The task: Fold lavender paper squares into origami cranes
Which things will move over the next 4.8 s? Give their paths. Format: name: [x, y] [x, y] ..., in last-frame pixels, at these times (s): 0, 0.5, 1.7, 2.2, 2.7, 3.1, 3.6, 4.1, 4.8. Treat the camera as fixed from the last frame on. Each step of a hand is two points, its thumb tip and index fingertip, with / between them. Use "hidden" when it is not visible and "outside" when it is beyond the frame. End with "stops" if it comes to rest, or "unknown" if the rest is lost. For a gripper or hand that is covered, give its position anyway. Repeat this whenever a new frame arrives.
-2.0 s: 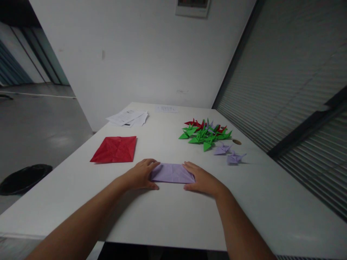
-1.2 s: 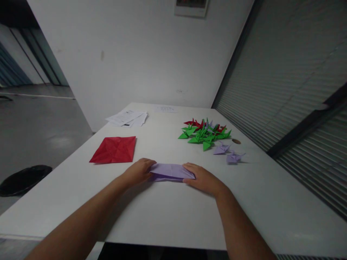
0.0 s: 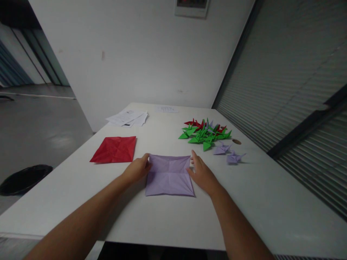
left hand: [151, 164]/[151, 161] [150, 164]/[150, 155] [156, 181]/[158, 171] [159, 182]/[160, 176] [154, 164]/[155, 165] [154, 163]/[152, 157] stops
right hand: [188, 167]/[190, 150] [182, 180]/[179, 160] [185, 173]/[185, 158] [190, 164]/[197, 161] [188, 167]/[197, 149] [185, 169]/[192, 149] [184, 167]/[191, 152] [184, 172]/[182, 169] [183, 169]/[183, 169]

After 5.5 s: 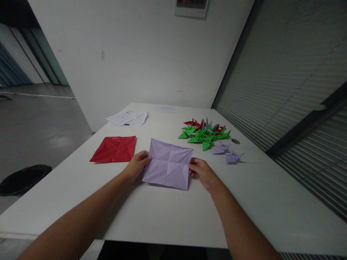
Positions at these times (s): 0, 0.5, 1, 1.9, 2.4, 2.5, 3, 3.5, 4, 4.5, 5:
lavender origami paper square: [168, 164] [169, 165] [169, 168] [168, 170] [171, 168] [173, 169] [177, 172] [179, 171] [177, 171] [173, 172] [171, 174]
left hand: [153, 158]/[151, 159] [153, 162]/[151, 163] [151, 165]/[151, 166] [148, 160]/[148, 157] [163, 189]/[167, 186] [162, 187]/[166, 186] [165, 193]/[171, 183] [172, 199]/[177, 179] [173, 199]/[176, 179] [173, 201]/[177, 178] [173, 199]/[176, 182]
right hand: [186, 166]/[187, 165] [187, 167]/[189, 168] [187, 170]/[188, 171] [187, 173]/[186, 173] [186, 174]/[182, 169] [184, 174]/[181, 164] [203, 150]/[184, 159] [193, 153]/[179, 162] [194, 153]/[180, 159] [191, 155]/[181, 162] [185, 161]/[175, 165]

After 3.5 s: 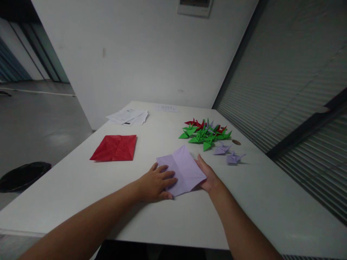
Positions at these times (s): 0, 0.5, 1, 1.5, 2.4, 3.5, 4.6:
lavender origami paper square: [181, 172] [179, 171] [175, 172] [173, 175] [171, 176] [174, 176] [172, 173]
left hand: [173, 200]/[179, 180] [174, 200]/[178, 180] [174, 202]/[178, 178] [174, 201]/[178, 183] [168, 183]/[169, 164] [164, 177]/[164, 180] [164, 181]/[166, 166]
right hand: [196, 154]/[180, 162] [196, 154]/[182, 160] [193, 156]/[182, 162] [187, 162]/[176, 165] [174, 180]/[170, 170] [179, 177]/[177, 170] [176, 182]/[175, 167]

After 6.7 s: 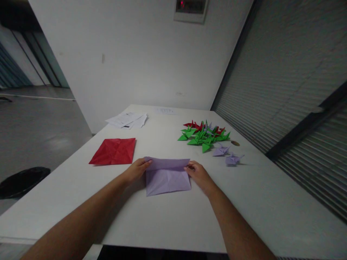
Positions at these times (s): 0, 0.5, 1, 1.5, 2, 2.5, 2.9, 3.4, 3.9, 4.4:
lavender origami paper square: [168, 176] [172, 174] [170, 166] [169, 165] [168, 165] [169, 169] [170, 173] [169, 173] [169, 172] [169, 170]
left hand: [154, 161]/[155, 166] [159, 168]/[160, 163] [154, 164]/[152, 164] [151, 161]/[152, 160] [152, 166]/[153, 158] [155, 169]/[154, 165] [157, 173]/[154, 169] [157, 173]/[153, 172] [158, 172]/[152, 172] [158, 171]/[151, 164]
right hand: [184, 168]/[183, 167] [184, 164]/[184, 166] [186, 163]/[186, 162] [189, 165]/[192, 160] [186, 172]/[186, 163] [184, 173]/[184, 166] [182, 174]/[183, 172] [181, 176]/[182, 175] [178, 174]/[184, 176] [176, 174]/[181, 161]

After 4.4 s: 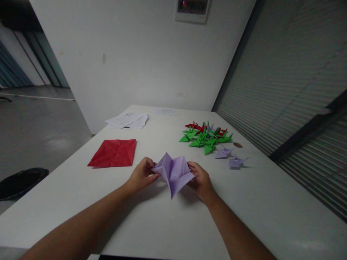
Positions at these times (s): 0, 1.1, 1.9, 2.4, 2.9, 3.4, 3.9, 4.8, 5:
left hand: [160, 175]/[152, 168] [167, 183]/[168, 174] [169, 183]/[170, 178] [169, 183]/[168, 179] [164, 181]/[164, 168] [162, 178]/[163, 170] [163, 177]/[161, 174] [161, 167]/[155, 168] [162, 168]/[156, 168]
right hand: [180, 179]/[185, 165] [174, 179]/[174, 174] [174, 176]/[176, 178] [172, 175]/[170, 172] [176, 176]/[175, 176] [177, 176]/[177, 177] [176, 174]/[178, 176] [176, 172]/[180, 167] [179, 169]/[182, 166]

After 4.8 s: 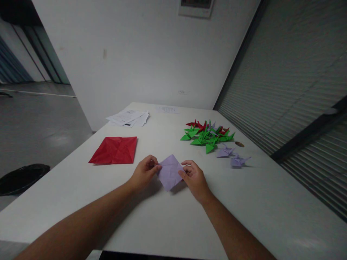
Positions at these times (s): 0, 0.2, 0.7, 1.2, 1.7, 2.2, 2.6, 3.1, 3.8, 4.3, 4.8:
lavender origami paper square: [171, 173] [171, 172] [179, 183] [178, 191] [176, 183] [174, 182] [175, 182] [174, 182] [174, 181] [175, 183] [174, 185]
left hand: [162, 166]/[157, 166] [163, 166]/[157, 166] [163, 176]/[160, 179] [171, 199]/[180, 200] [172, 193]/[179, 189] [169, 192]/[177, 187] [169, 191]/[176, 187] [168, 191]/[175, 186] [167, 190]/[173, 182] [168, 192]/[173, 181] [157, 178]/[164, 180]
right hand: [178, 170]/[181, 165] [181, 167]/[184, 165] [184, 169]/[186, 169] [178, 176]/[180, 174] [179, 178]/[172, 172] [180, 180]/[174, 170] [181, 177]/[177, 170] [183, 177]/[180, 171] [181, 177]/[181, 171] [181, 172]/[179, 169] [176, 186]/[171, 178]

